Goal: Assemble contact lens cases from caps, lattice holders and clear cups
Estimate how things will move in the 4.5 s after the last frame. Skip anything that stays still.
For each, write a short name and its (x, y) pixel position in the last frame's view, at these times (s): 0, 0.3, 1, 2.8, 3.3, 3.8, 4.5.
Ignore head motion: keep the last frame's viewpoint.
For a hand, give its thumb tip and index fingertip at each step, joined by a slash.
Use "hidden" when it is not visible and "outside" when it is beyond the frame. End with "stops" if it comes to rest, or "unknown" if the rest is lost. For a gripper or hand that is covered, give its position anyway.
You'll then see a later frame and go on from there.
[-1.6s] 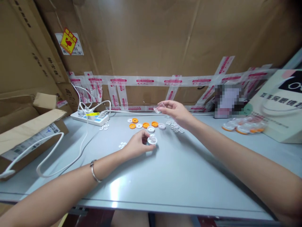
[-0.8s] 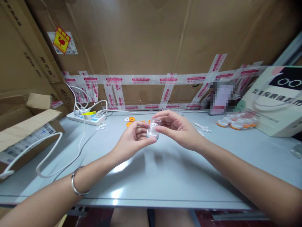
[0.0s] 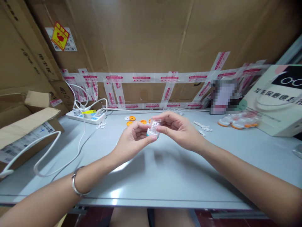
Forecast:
white and teal cap with lattice holder: (152, 132) (151, 132) (150, 131) hidden hidden (230, 126) (230, 126)
clear plastic cup: (155, 125) (153, 125) (152, 125) hidden hidden (231, 120) (231, 120)
left hand: (157, 137)/(151, 130) (157, 137)/(150, 131) (155, 135)/(148, 129) (130, 111)/(132, 113) (104, 121)/(105, 122) (106, 124)/(106, 126) (151, 135)/(152, 136)
right hand: (156, 128)/(153, 122) (154, 129)/(154, 123) (153, 126)/(152, 122) (228, 127)/(234, 120) unknown

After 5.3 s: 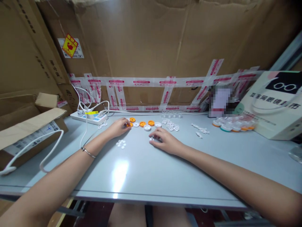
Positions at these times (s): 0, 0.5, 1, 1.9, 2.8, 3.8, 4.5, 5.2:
orange round cap: (131, 125) (147, 132) (152, 140) (152, 140) (152, 144) (153, 142) stops
left hand: (131, 127)/(131, 127) (146, 134)/(146, 129) (152, 143)/(152, 138) (129, 133)/(131, 133) (106, 137)/(108, 139) (150, 139)/(151, 143) (148, 143)/(151, 143) (148, 142)/(151, 141)
right hand: (151, 142)/(149, 138) (153, 146)/(151, 134) (154, 147)/(155, 136) (152, 142)/(150, 138) (153, 145)/(151, 141) (152, 145)/(151, 141) (153, 144)/(151, 134) (153, 143)/(152, 140)

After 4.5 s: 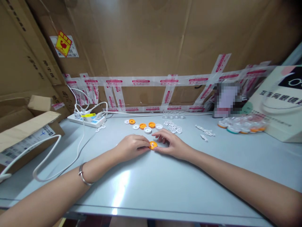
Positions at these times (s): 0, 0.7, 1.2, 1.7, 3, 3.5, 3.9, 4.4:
left hand: (148, 148)/(152, 148) (149, 147)/(152, 146) (149, 146)/(153, 146) (149, 146)/(153, 147) (110, 149)/(114, 145) (114, 151)/(115, 149) (117, 151)/(117, 147) (116, 144)/(118, 146)
right hand: (154, 149)/(152, 138) (154, 149)/(152, 145) (154, 148)/(152, 146) (154, 149)/(152, 148) (154, 150)/(151, 140) stops

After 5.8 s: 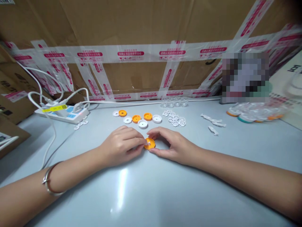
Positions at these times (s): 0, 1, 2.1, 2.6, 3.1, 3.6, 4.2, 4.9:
orange round cap: (150, 144) (149, 145) (149, 151) (149, 151) (149, 149) stops
small white gear disc: hidden hidden (150, 139) (155, 144) (152, 147) stops
right hand: (152, 150)/(147, 137) (151, 149)/(150, 140) (155, 144)/(150, 139) (159, 144)/(154, 146) (157, 150)/(152, 151) (158, 150)/(152, 151) (151, 158)/(148, 136) (154, 154)/(150, 146)

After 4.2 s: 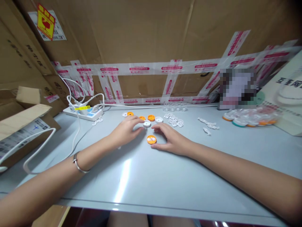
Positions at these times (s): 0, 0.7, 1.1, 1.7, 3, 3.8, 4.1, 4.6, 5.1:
white round cap: (147, 124) (148, 120) (148, 128) (149, 135) (152, 136) (153, 139) stops
left hand: (142, 128)/(146, 124) (149, 125)/(150, 119) (145, 133)/(150, 125) (149, 135)/(153, 133) (153, 138)/(156, 136) (154, 143)/(155, 139) stops
right hand: (152, 147)/(151, 131) (154, 144)/(152, 138) stops

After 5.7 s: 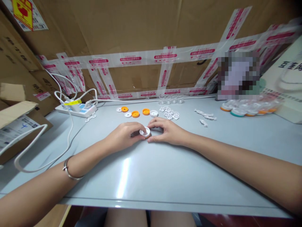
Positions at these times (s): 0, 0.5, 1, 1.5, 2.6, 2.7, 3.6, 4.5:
orange round cap: hidden (146, 122) (149, 122) (149, 125) hidden hidden hidden (135, 140)
white round cap: (145, 132) (142, 121) (145, 123) (145, 126) (141, 135) (141, 135) (132, 135) (132, 135)
white lattice holder: hidden hidden hidden hidden hidden hidden (137, 124) (127, 118)
left hand: (145, 137)/(147, 135) (140, 128)/(141, 121) (143, 132)/(144, 113) (144, 133)/(146, 120) (141, 139)/(144, 135) (141, 139)/(144, 136) (142, 136)/(141, 115) (132, 124)/(127, 111)
right hand: (148, 142)/(145, 132) (150, 118)/(143, 120) (151, 123)/(147, 122) (150, 124)/(145, 126) (182, 107)/(189, 111) (190, 113)/(201, 114) (135, 123)/(140, 117) (172, 119)/(176, 117)

